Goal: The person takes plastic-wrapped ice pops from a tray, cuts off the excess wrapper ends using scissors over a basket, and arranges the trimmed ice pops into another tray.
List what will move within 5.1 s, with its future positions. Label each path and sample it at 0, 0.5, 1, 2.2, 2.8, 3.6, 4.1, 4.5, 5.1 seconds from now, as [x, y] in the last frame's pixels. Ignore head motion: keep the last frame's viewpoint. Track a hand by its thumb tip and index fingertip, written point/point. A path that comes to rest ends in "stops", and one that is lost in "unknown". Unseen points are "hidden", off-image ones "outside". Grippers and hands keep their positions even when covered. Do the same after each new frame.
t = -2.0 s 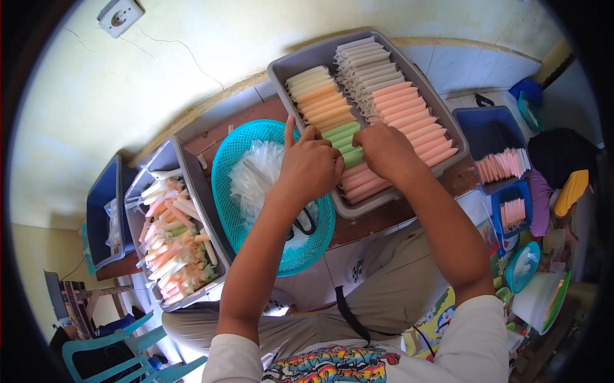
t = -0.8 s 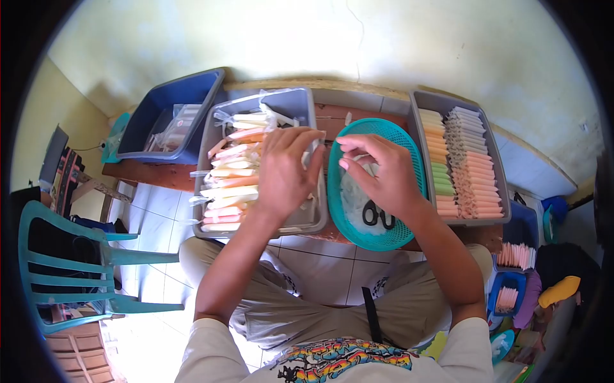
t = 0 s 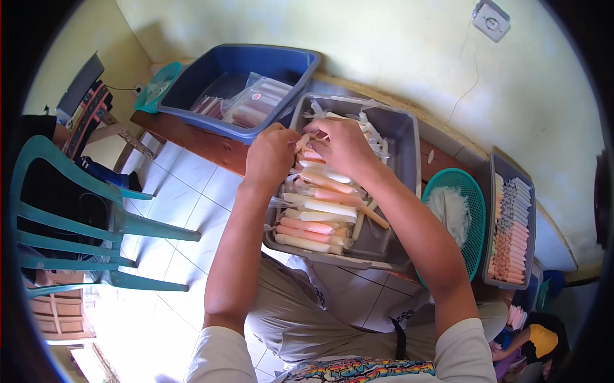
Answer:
pink wrapped ice pop: [301, 143] [298, 145] [300, 138] [407, 188] [438, 211] [435, 209] [434, 205] [429, 197] [429, 199]
left hand: [291, 144]/[296, 136] [285, 148]/[288, 140] [289, 142]/[289, 137] [405, 201]/[419, 183] [429, 220]/[441, 209] [434, 217]/[444, 206] [433, 214]/[442, 202] [427, 207]/[438, 194] [427, 208]/[438, 195]
right hand: [309, 143]/[306, 130] [298, 148]/[298, 143] [301, 137]/[304, 135] [430, 206]/[438, 189] [478, 227]/[478, 219] [478, 222]/[480, 218] [480, 220]/[481, 214] [459, 240]/[467, 221] [430, 259]/[447, 230]

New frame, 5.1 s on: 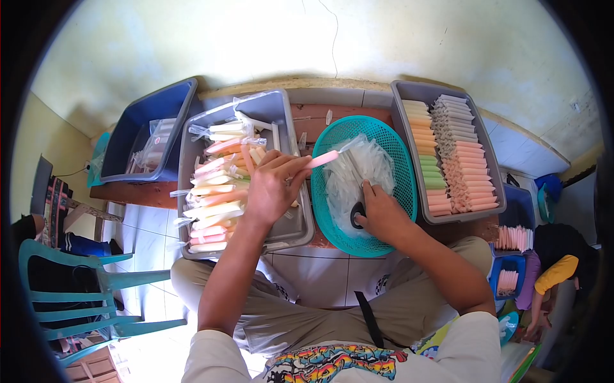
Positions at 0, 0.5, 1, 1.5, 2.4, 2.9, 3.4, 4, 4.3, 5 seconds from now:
pink wrapped ice pop: [319, 161] [318, 158] [306, 148] [318, 158] [319, 161] [317, 160] [318, 160] [321, 160] [322, 160] [382, 156]
left hand: [307, 173]/[309, 155] [304, 171]/[307, 154] [294, 162]/[293, 149] [305, 171]/[307, 155] [305, 171]/[308, 156] [303, 171]/[306, 155] [304, 171]/[308, 156] [306, 172]/[309, 157] [306, 171]/[309, 157] [369, 176]/[369, 158]
right hand: [358, 220]/[367, 182] [368, 215]/[372, 175] [371, 222]/[367, 171] [353, 218]/[354, 165] [351, 225]/[355, 170] [353, 220]/[358, 170] [356, 216]/[365, 175] [366, 214]/[362, 179] [362, 217]/[362, 179] [388, 164]/[384, 151]

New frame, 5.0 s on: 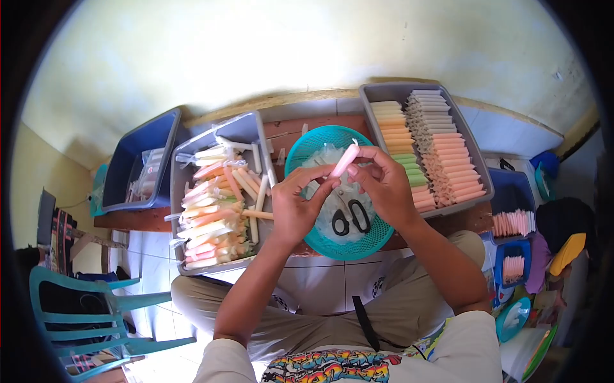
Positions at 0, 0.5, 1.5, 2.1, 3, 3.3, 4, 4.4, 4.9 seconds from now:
pink wrapped ice pop: [343, 162] [424, 150] [411, 187] [415, 190] [414, 191] [416, 190] [420, 191] hidden hidden
left hand: [334, 183]/[332, 166] [402, 158]/[405, 144] [400, 186]/[406, 182] [397, 192]/[393, 195] [397, 192]/[392, 196] [399, 191]/[392, 194] [404, 177]/[409, 167] [354, 176]/[357, 164] [242, 183]/[241, 173]
right hand: [349, 169]/[347, 157] [422, 150]/[417, 140] [414, 189]/[414, 182] [425, 185]/[422, 182] [429, 189]/[420, 187] [430, 185]/[422, 184] [426, 166]/[420, 157] [383, 180]/[376, 162] [264, 185]/[255, 169]

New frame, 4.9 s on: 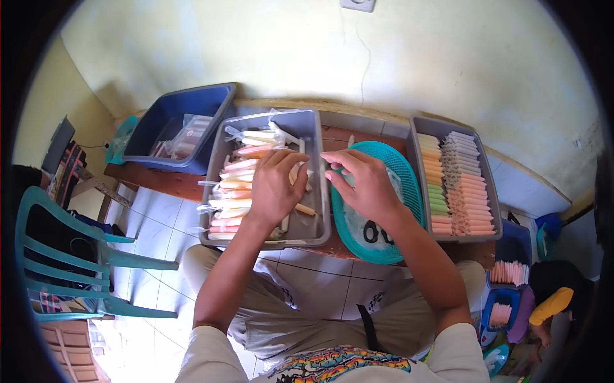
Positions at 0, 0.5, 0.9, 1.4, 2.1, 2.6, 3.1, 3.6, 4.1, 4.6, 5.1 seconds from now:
black-handled scissors: [374, 222] [374, 222] [374, 222] [374, 222] [374, 222] [374, 222] [374, 222] [374, 222] [374, 222] [377, 208] [379, 205]
pink wrapped ice pop: [253, 149] [253, 149] [262, 148] [263, 148] [254, 137] [304, 160] [354, 179] [364, 180] [352, 169] stops
left hand: [302, 168]/[305, 158] [256, 146]/[257, 140] [259, 150]/[258, 147] [259, 152]/[259, 147] [255, 140]/[257, 134] [302, 166]/[306, 154] [346, 183]/[355, 171] [352, 187]/[361, 175] [344, 178]/[351, 163] [342, 180]/[349, 164] [340, 177]/[345, 164]
right hand: [329, 175]/[325, 157] [278, 148]/[277, 137] [283, 152]/[280, 147] [284, 147]/[278, 143] [289, 140]/[282, 134] [331, 171]/[330, 154] [383, 185]/[384, 177] [393, 182]/[394, 177] [397, 188]/[406, 167] [369, 232]/[379, 202] [378, 228]/[384, 198]

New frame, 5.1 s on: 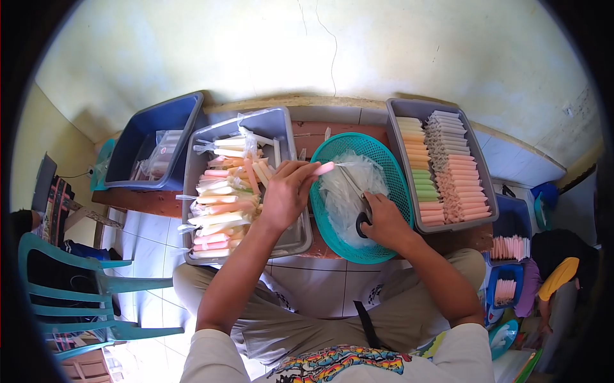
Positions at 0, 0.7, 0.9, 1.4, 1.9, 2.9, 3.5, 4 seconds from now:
left hand: [314, 178]/[318, 163] [307, 175]/[310, 161] [312, 178]/[318, 164] [318, 181]/[330, 168] [318, 183]/[327, 169] stops
right hand: [364, 224]/[367, 191] [350, 236]/[350, 185] [346, 232]/[353, 183] [350, 231]/[352, 184] [346, 230]/[355, 188] [355, 221]/[361, 183] [360, 223]/[358, 189] [359, 225]/[357, 191]

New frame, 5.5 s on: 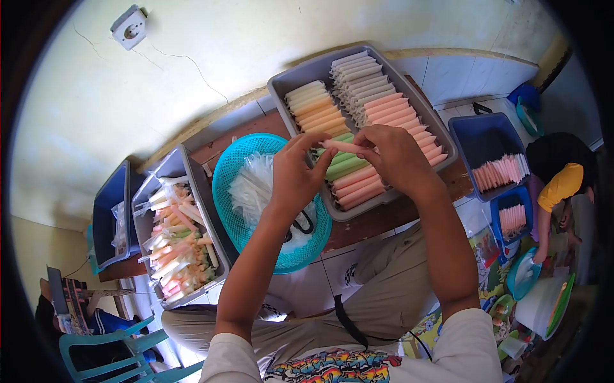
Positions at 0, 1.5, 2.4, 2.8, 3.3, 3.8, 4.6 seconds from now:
pink wrapped ice pop: [345, 147] [351, 171] [354, 169] [354, 169] [354, 169] [354, 169] hidden
left hand: [331, 150]/[328, 140] [339, 173]/[330, 179] [345, 184]/[336, 189] [350, 188]/[332, 192] [349, 186]/[330, 190] [337, 172]/[339, 162] [221, 209]/[216, 200]
right hand: [359, 150]/[362, 145] [362, 161]/[360, 164] [374, 180]/[371, 175] [374, 184]/[376, 177] [371, 183]/[378, 178] [361, 154]/[362, 139] [242, 197]/[234, 180]

